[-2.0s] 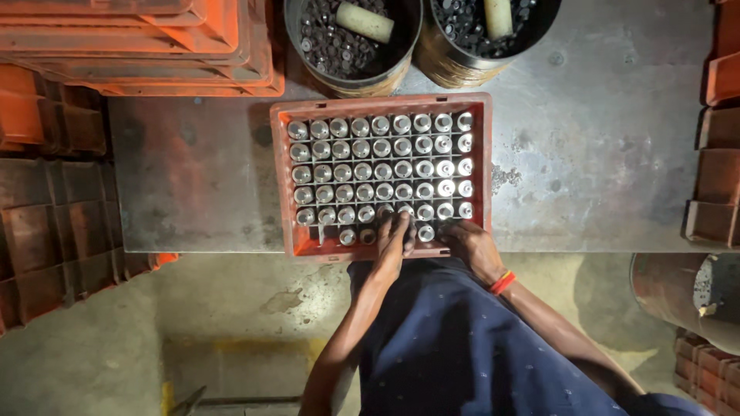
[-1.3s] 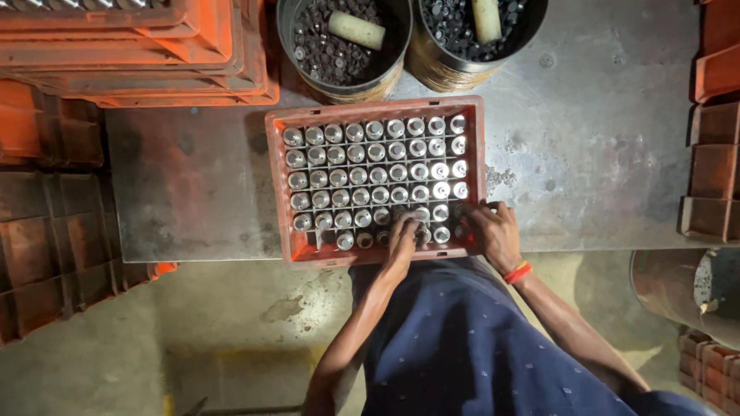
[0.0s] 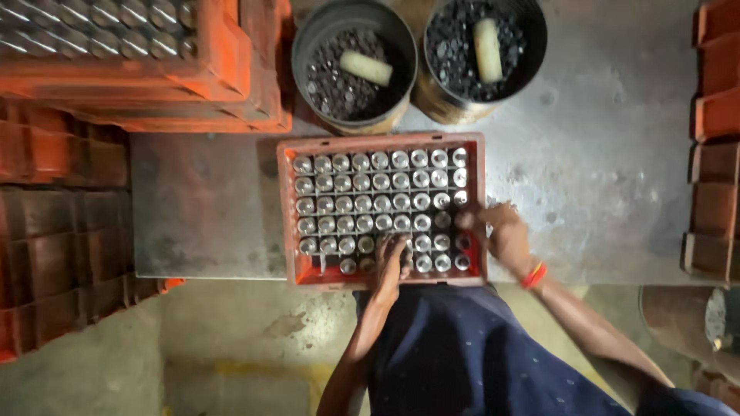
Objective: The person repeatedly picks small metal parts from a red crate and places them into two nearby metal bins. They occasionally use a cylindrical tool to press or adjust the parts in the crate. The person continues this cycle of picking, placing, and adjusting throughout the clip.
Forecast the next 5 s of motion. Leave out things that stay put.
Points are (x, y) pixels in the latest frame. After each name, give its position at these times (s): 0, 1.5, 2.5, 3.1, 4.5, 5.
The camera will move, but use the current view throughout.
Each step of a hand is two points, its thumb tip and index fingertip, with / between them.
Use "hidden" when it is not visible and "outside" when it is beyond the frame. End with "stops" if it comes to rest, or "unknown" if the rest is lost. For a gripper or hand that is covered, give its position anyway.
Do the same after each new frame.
left hand: (406, 238)/(407, 238) (404, 218)/(414, 229) (414, 223)/(425, 226) (419, 213)/(415, 205) (418, 217)/(425, 208) (416, 220)/(418, 218)
right hand: (472, 226)/(471, 214) (446, 210)/(444, 205) (446, 215)/(441, 201) (431, 218)/(426, 205) (443, 205)/(445, 193) (457, 211)/(451, 193)

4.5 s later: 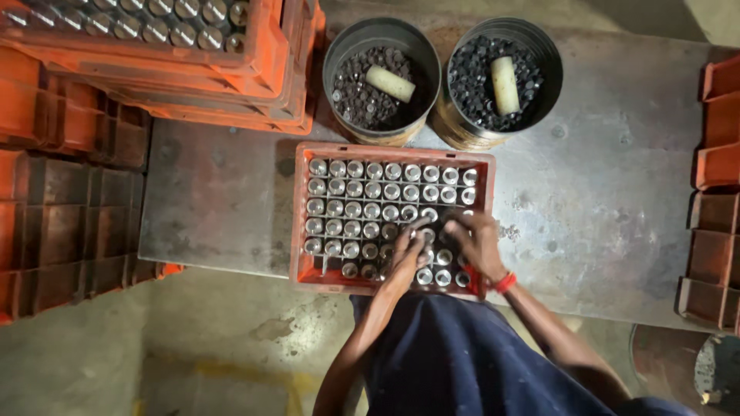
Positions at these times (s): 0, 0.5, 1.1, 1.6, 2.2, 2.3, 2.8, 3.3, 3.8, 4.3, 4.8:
cream plastic cylindrical tool: (505, 86) (505, 86) (505, 86) (505, 86) (505, 78) (511, 77) (477, 221) (488, 287) (494, 237) (502, 192) (499, 161)
left hand: (423, 233)/(430, 225) (421, 236)/(422, 234) (409, 240)/(411, 238) (363, 232)/(361, 228) (312, 202)/(306, 212) (314, 204)/(308, 214) (313, 201)/(306, 209) (301, 195)/(295, 208) (299, 193)/(294, 206) (297, 197)/(283, 202) (297, 199)/(288, 206)
right hand: (449, 224)/(452, 212) (461, 231)/(458, 213) (466, 247)/(466, 230) (468, 249)/(459, 236) (487, 78)/(523, 42) (494, 78)/(531, 40) (503, 216)/(501, 196) (477, 296)/(487, 279) (479, 248)/(488, 236) (485, 196)/(494, 190) (483, 165)/(500, 146)

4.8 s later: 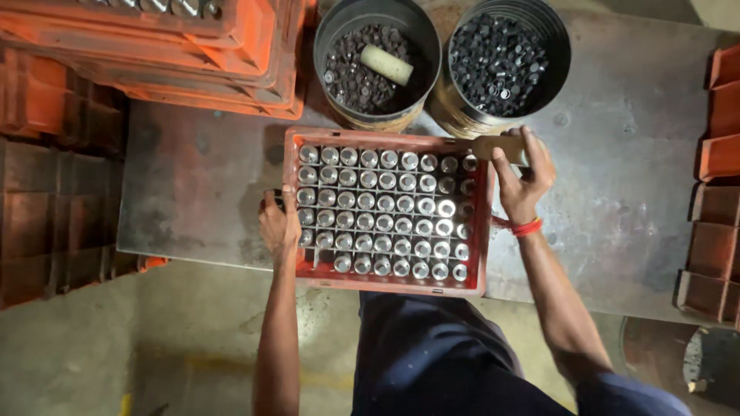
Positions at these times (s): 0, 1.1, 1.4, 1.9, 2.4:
cream plastic cylindrical tool: (499, 149) (455, 192) (461, 204) (460, 225) (462, 246)
right hand: (484, 152)/(501, 133) (447, 201)/(457, 184) (463, 205)/(476, 185) (462, 230)/(475, 213) (456, 260)/(468, 243)

